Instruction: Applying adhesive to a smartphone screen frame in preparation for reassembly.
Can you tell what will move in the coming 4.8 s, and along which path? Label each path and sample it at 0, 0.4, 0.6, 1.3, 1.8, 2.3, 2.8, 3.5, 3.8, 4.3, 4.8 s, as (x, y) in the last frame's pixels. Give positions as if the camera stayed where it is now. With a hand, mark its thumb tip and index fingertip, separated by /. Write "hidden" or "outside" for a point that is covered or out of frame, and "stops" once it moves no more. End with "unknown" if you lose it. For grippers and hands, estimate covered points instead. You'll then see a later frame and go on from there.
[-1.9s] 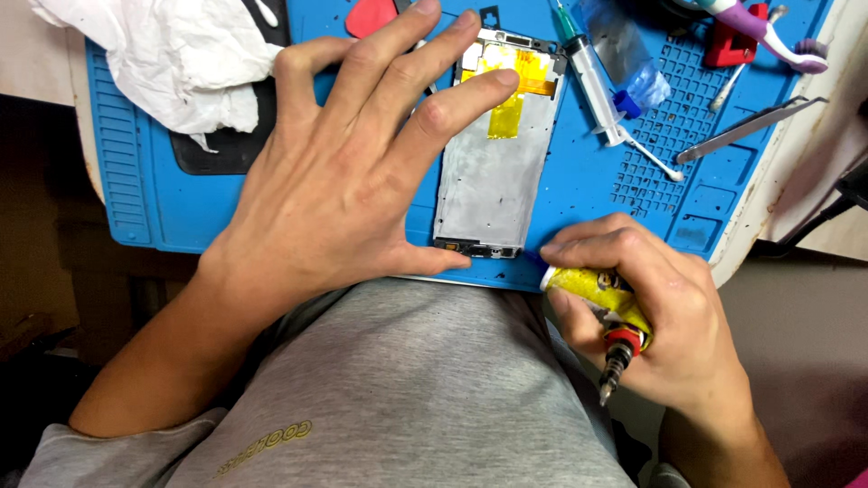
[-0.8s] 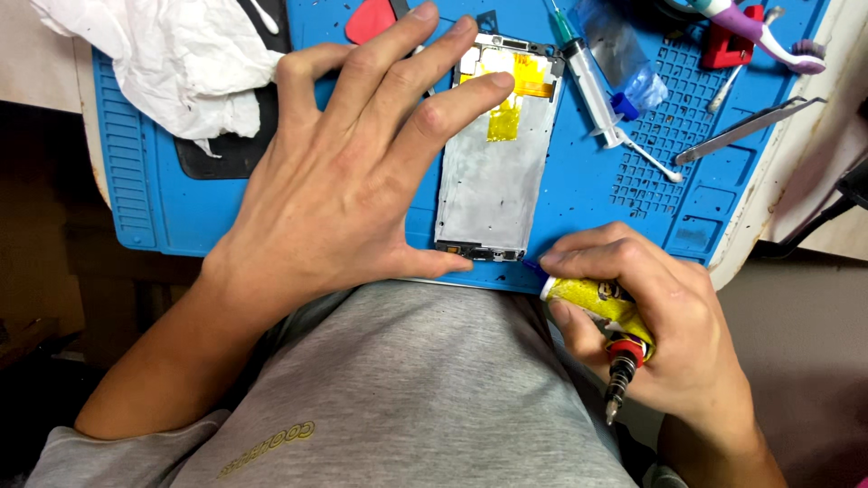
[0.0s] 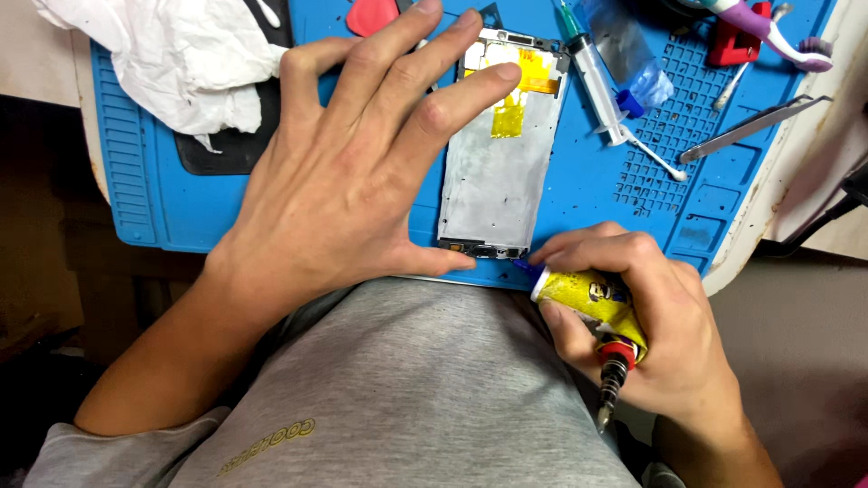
yellow glue tube with blue nozzle: (587, 298) (574, 294) (571, 301) (567, 307) (564, 304) (562, 305) (649, 286) (609, 277) (605, 273) stops
black and red precision screwdriver: (612, 377) (587, 380) (573, 386) (558, 395) (556, 388) (554, 388) (675, 381) (628, 360) (620, 353) (616, 346) (619, 340)
right hand: (546, 298)/(560, 267) (535, 305)/(568, 276) (533, 303)/(565, 280) (525, 306)/(548, 292) (524, 301)/(549, 291) (522, 301)/(543, 289) (594, 293)/(652, 271) (568, 283)/(599, 264) (562, 275)/(595, 258) (563, 266)/(592, 250) (560, 264)/(583, 252)

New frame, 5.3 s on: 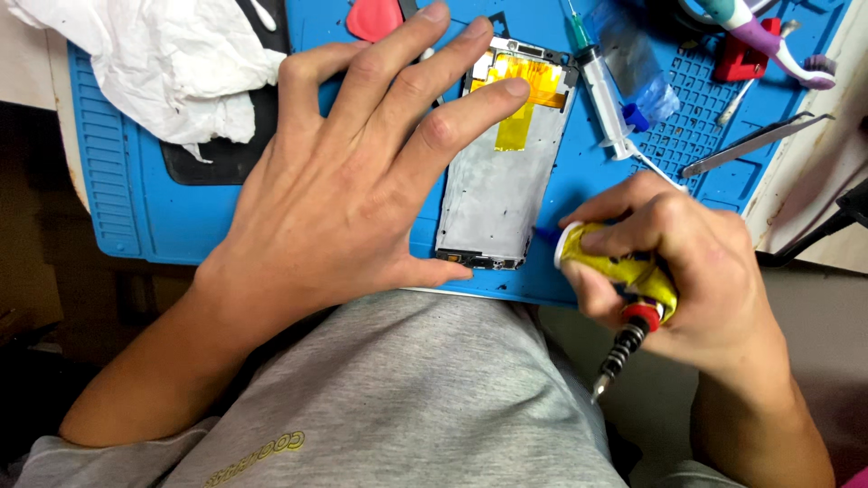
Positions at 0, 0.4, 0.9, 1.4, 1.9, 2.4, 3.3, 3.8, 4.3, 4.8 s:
yellow glue tube with blue nozzle: (616, 266) (614, 266) (606, 272) (598, 282) (598, 277) (603, 273) (606, 257) (613, 249) (620, 226) (618, 223)
black and red precision screwdriver: (627, 344) (624, 343) (618, 349) (602, 358) (599, 355) (607, 347) (607, 334) (618, 322) (626, 299) (625, 299)
right hand: (569, 268)/(600, 249) (566, 267)/(593, 252) (559, 286)/(554, 238) (558, 279)/(555, 250) (562, 273)/(558, 244) (565, 267)/(558, 241) (561, 256)/(564, 230) (568, 249)/(568, 226) (573, 223)/(582, 202) (581, 222)/(582, 199)

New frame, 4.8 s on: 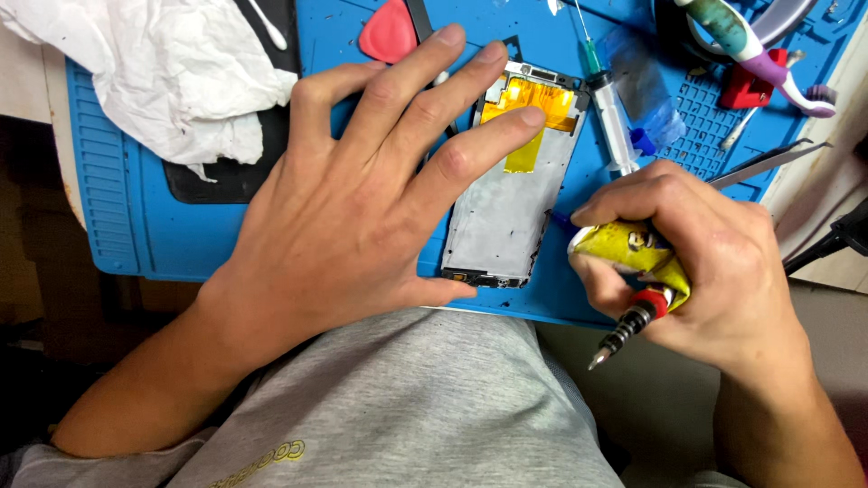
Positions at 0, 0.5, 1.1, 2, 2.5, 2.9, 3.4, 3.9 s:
yellow glue tube with blue nozzle: (627, 247) (644, 230) (684, 219) (671, 211) (655, 201) (648, 201) (645, 206) (643, 209)
black and red precision screwdriver: (632, 323) (649, 302) (728, 295) (704, 283) (679, 266) (669, 264) (665, 271) (664, 276)
smartphone screen frame with yellow tape: (513, 176) (513, 175) (513, 179) (488, 214) stops
left hand: (472, 309)/(531, 108) (465, 310)/(530, 111) (467, 312)/(534, 113) (431, 339)/(509, 169) (423, 338)/(503, 163) stops
right hand: (589, 243)/(592, 221) (590, 227)/(605, 198) (623, 218)/(641, 178) (615, 213)/(624, 181) (603, 200)/(611, 172) (601, 197)/(608, 173) (597, 203)/(602, 178) (593, 208)/(601, 184)

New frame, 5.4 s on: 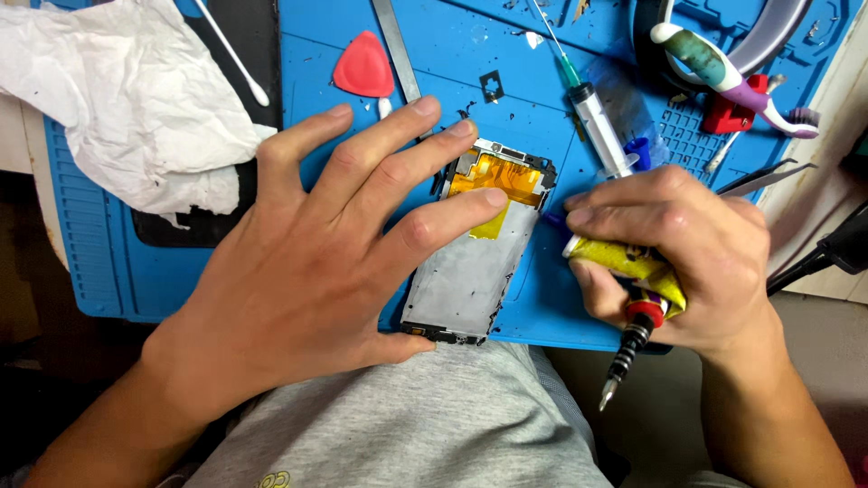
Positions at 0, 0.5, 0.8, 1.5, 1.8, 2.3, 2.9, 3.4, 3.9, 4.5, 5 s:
yellow glue tube with blue nozzle: (623, 263) (607, 289) (595, 310) (603, 297) (603, 300) (604, 298) (619, 266) (624, 268) (721, 262) (614, 360) (529, 363)
black and red precision screwdriver: (632, 344) (616, 366) (603, 386) (613, 374) (615, 377) (618, 373) (632, 340) (637, 344) (799, 384) (648, 459) (547, 470)
smartphone screen frame with yellow tape: (477, 243) (478, 241) (479, 241) (478, 242) (477, 242) (477, 243) (478, 244) (478, 243) (486, 246) (498, 239) (484, 246)
left hand: (421, 357)/(487, 199) (422, 361)/(487, 196) (425, 357)/(487, 195) (424, 363)/(482, 197) (426, 359)/(484, 196) (429, 359)/(485, 194) (431, 355)/(489, 194) (425, 353)/(489, 194) (456, 366)/(488, 196) (469, 366)/(504, 174) (477, 360)/(506, 167)
right hand: (576, 252)/(585, 224) (556, 273)/(569, 252) (549, 293)/(553, 271) (555, 282)/(559, 264) (553, 288)/(554, 267) (554, 286)/(560, 271) (567, 250)/(574, 232) (571, 257)/(578, 235) (637, 283)/(714, 179) (552, 353)/(551, 321) (482, 376)/(529, 332)

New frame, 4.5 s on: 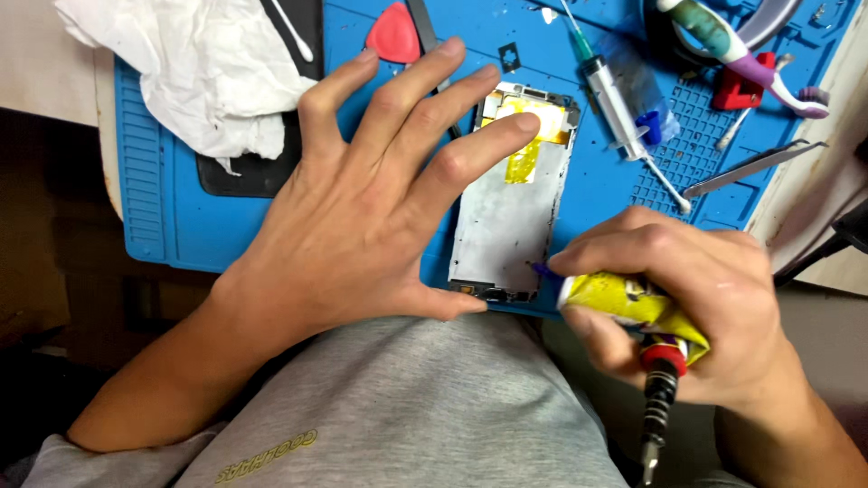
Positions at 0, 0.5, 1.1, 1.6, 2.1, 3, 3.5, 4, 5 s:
yellow glue tube with blue nozzle: (627, 302) (544, 305) (518, 305) (516, 291) (560, 272) (512, 287) (517, 287) (518, 267) (527, 250)
black and red precision screwdriver: (659, 394) (559, 404) (528, 400) (526, 384) (579, 366) (516, 365) (521, 364) (521, 347) (529, 328)
smartphone screen frame with yellow tape: (515, 194) (503, 198) (494, 198) stops
left hand: (484, 328)/(523, 120) (492, 323)/(525, 104) (483, 289)/(524, 101) (512, 289)/(521, 94) (473, 313)/(526, 103) (470, 267)/(524, 108) (476, 272)/(524, 106) (468, 291)/(522, 102) (460, 298)/(515, 99)
right hand: (566, 298)/(565, 269) (498, 322)/(544, 273) (482, 321)/(524, 283) (479, 310)/(524, 270) (517, 287)/(523, 227) (484, 291)/(480, 259) (489, 291)/(489, 263) (489, 276)/(499, 246) (491, 252)/(506, 232)

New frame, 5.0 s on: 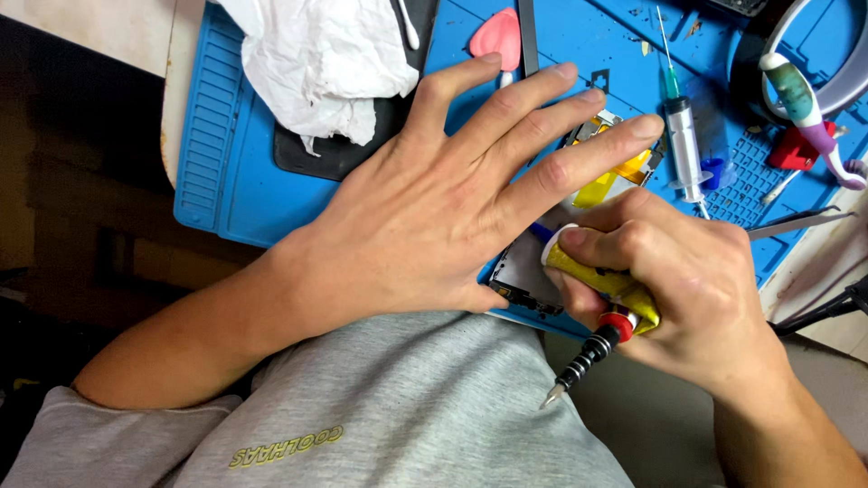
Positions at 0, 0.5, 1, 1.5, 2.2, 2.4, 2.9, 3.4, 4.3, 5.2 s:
yellow glue tube with blue nozzle: (599, 274) (613, 255) (698, 248) (648, 269) (645, 268) (655, 247) (660, 234) (672, 217) (772, 209) (819, 256)
black and red precision screwdriver: (593, 351) (609, 329) (737, 333) (655, 354) (652, 348) (659, 331) (665, 315) (676, 291) (832, 297) (842, 332)
smartphone screen frame with yellow tape: (574, 213) (568, 214) (581, 233) (579, 231) (587, 226) (584, 225) (579, 225) (579, 226) (598, 221) (594, 221)
left hand: (503, 308)/(638, 127) (564, 282)/(635, 120) (503, 370)/(644, 123) (526, 365)/(641, 123) (579, 362)/(642, 130) (573, 356)/(640, 130) (551, 352)/(641, 133) (534, 350)/(639, 136) (579, 361)/(646, 143) (507, 332)/(638, 142)
right hand: (561, 270)/(579, 253) (574, 254)/(591, 231) (631, 256)/(644, 201) (586, 269)/(602, 229) (585, 268)/(600, 238) (594, 245)/(612, 210) (594, 230)/(618, 195) (603, 213)/(636, 182) (704, 207)/(740, 146) (745, 248)/(765, 202)

